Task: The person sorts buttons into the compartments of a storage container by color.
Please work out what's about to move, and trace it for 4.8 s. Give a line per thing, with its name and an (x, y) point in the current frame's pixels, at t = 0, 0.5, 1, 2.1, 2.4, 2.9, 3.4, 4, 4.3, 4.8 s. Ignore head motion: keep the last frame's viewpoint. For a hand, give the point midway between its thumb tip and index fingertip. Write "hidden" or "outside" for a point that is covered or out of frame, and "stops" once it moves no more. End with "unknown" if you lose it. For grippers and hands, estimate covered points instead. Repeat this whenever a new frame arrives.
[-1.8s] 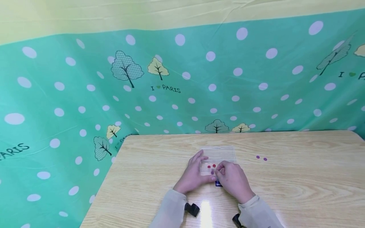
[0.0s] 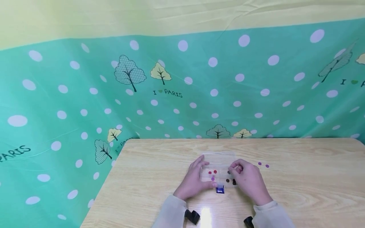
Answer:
right hand: (230, 170) (238, 167) (247, 165) (257, 164) (259, 164) (260, 164) (261, 165) stops

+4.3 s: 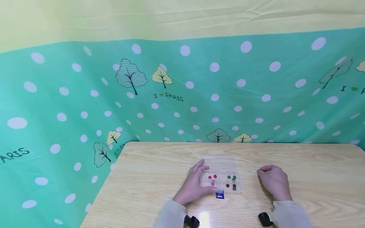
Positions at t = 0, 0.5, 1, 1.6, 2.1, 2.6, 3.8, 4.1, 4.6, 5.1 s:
right hand: (261, 172) (260, 172) (260, 171) (258, 167) (251, 166) (242, 168) (227, 174) (224, 176) (220, 178) (218, 180)

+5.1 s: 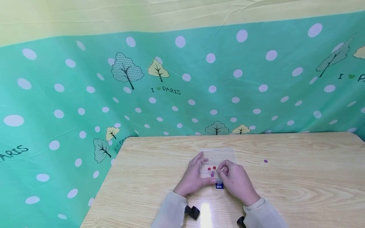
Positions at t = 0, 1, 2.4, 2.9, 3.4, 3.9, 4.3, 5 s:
right hand: (216, 172) (215, 175) (216, 174) (218, 171) (221, 168) (227, 164) (235, 160) (246, 157)

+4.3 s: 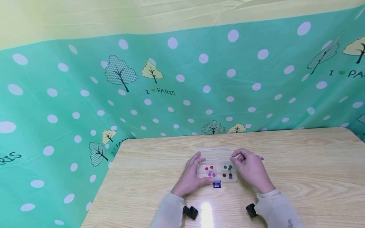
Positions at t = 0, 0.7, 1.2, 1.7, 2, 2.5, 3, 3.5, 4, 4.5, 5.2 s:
right hand: (231, 159) (242, 155) (248, 155) (254, 157) (257, 158) (261, 158) stops

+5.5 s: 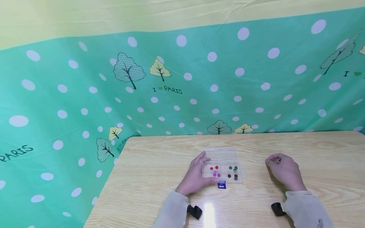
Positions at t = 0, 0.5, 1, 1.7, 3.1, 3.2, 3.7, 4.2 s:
right hand: (269, 161) (262, 158) (252, 159) (232, 162) (211, 171) stops

